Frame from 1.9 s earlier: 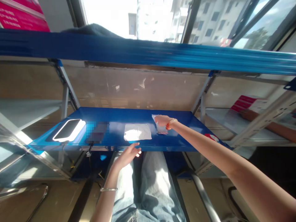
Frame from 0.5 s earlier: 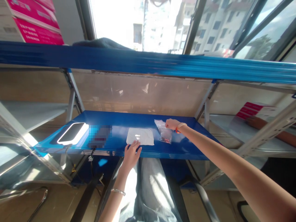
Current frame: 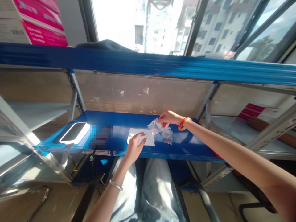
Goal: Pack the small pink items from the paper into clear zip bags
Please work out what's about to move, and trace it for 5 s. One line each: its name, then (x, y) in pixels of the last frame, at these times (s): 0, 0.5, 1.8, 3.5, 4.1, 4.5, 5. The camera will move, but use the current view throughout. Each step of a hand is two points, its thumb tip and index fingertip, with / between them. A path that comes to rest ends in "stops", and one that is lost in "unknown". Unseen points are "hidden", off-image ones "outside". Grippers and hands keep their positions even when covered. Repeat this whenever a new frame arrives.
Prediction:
small clear zip bag: (155, 127) (142, 139) (140, 137) (141, 126) (147, 125) (159, 129) (158, 133)
left hand: (145, 138)/(145, 135) (147, 134)/(144, 140) (138, 135)/(142, 137) unknown
right hand: (158, 122)/(160, 125) (144, 134)/(143, 137) (141, 132)/(143, 136) (133, 131)/(141, 124) (141, 128)/(150, 121) (153, 129)/(161, 126) (153, 131)/(160, 129)

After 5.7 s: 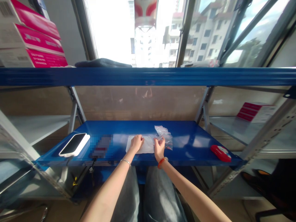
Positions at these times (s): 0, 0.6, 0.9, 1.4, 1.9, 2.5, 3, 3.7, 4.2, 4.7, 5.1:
small clear zip bag: (159, 140) (153, 139) (149, 138) (139, 140) (140, 129) (138, 127) (142, 129) (140, 131) (139, 133) (126, 140) (118, 145)
left hand: (143, 139)/(143, 141) (140, 129)/(141, 131) (145, 134)/(147, 134) (135, 128)/(136, 130) (136, 136)/(134, 139) (135, 136)/(135, 140) (138, 139)/(139, 141) (136, 141)/(137, 142) (136, 144)/(137, 144) (122, 147)/(121, 148) (115, 155)/(120, 151)

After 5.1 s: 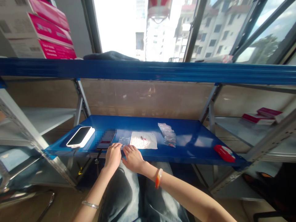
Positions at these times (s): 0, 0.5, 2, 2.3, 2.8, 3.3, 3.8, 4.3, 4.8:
small clear zip bag: hidden hidden (170, 139) (168, 140) (153, 148) (148, 161) (147, 162) (146, 155) (146, 145)
left hand: (119, 148)/(124, 145) (118, 149)/(124, 144) (145, 146)/(149, 143) (152, 145)/(153, 139) (153, 150)/(150, 149) (153, 159)/(150, 163) (142, 159)/(143, 165) (142, 153)/(148, 153) (142, 147)/(151, 143)
right hand: (122, 158)/(123, 148) (118, 163)/(121, 144) (173, 137)/(171, 136) (169, 137)/(169, 139) (153, 150)/(154, 151) (150, 156)/(149, 162) (149, 163)/(151, 168) (146, 153)/(147, 159) (145, 138)/(140, 143)

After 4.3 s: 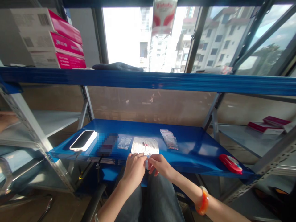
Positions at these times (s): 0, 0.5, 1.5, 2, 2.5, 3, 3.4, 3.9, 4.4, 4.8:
small clear zip bag: (147, 162) (148, 152) (143, 142) (145, 142) (158, 140) (160, 144) (160, 143) (160, 141) (144, 144) (139, 138)
left hand: (143, 160)/(149, 160) (144, 153)/(153, 149) (140, 143)/(143, 137) unknown
right hand: (147, 159)/(148, 166) (147, 144)/(142, 149) (134, 146)/(149, 134) (136, 145)/(151, 132) (151, 137)/(161, 135) (154, 141)/(162, 139) unknown

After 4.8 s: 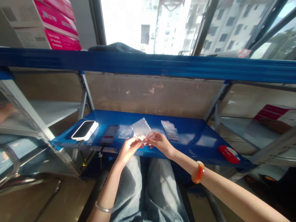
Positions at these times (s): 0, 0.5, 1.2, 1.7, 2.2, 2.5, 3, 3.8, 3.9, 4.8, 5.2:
small clear zip bag: (141, 129) (146, 128) (145, 126) (137, 127) (125, 132) stops
small clear zip bag: hidden hidden hidden hidden hidden hidden hidden (170, 133) (171, 134) (161, 137) (152, 148)
left hand: (143, 141)/(144, 143) (141, 139)/(140, 143) (142, 136)/(142, 138) (133, 135)/(132, 136) (123, 136)/(121, 133) (123, 139)/(126, 139) (123, 140)/(126, 139) (129, 135)/(130, 135) (137, 137)/(138, 136) (165, 138)/(164, 131) (153, 141)/(152, 140)
right hand: (145, 140)/(146, 140) (149, 139)/(150, 141) (145, 137)/(145, 138) (135, 136)/(135, 137) (128, 139)/(130, 131) (121, 149)/(124, 140) (121, 152)/(124, 139) (172, 131)/(169, 127) (173, 133)/(170, 127) (162, 135)/(161, 136) (154, 138)/(154, 141)

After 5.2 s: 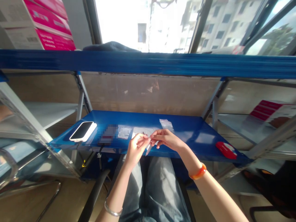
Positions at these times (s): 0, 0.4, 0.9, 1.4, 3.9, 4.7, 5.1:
small clear zip bag: (150, 146) (149, 155) (147, 158) (144, 156) (160, 128) (168, 129) (162, 127)
left hand: (151, 139)/(150, 139) (149, 143)/(152, 152) (146, 145)/(150, 151) (142, 148)/(141, 155) unknown
right hand: (152, 136)/(152, 139) (149, 142)/(149, 148) (146, 143)/(146, 150) (144, 150)/(149, 156) (155, 130)/(163, 124) (159, 131)/(161, 128) (155, 133)/(156, 131)

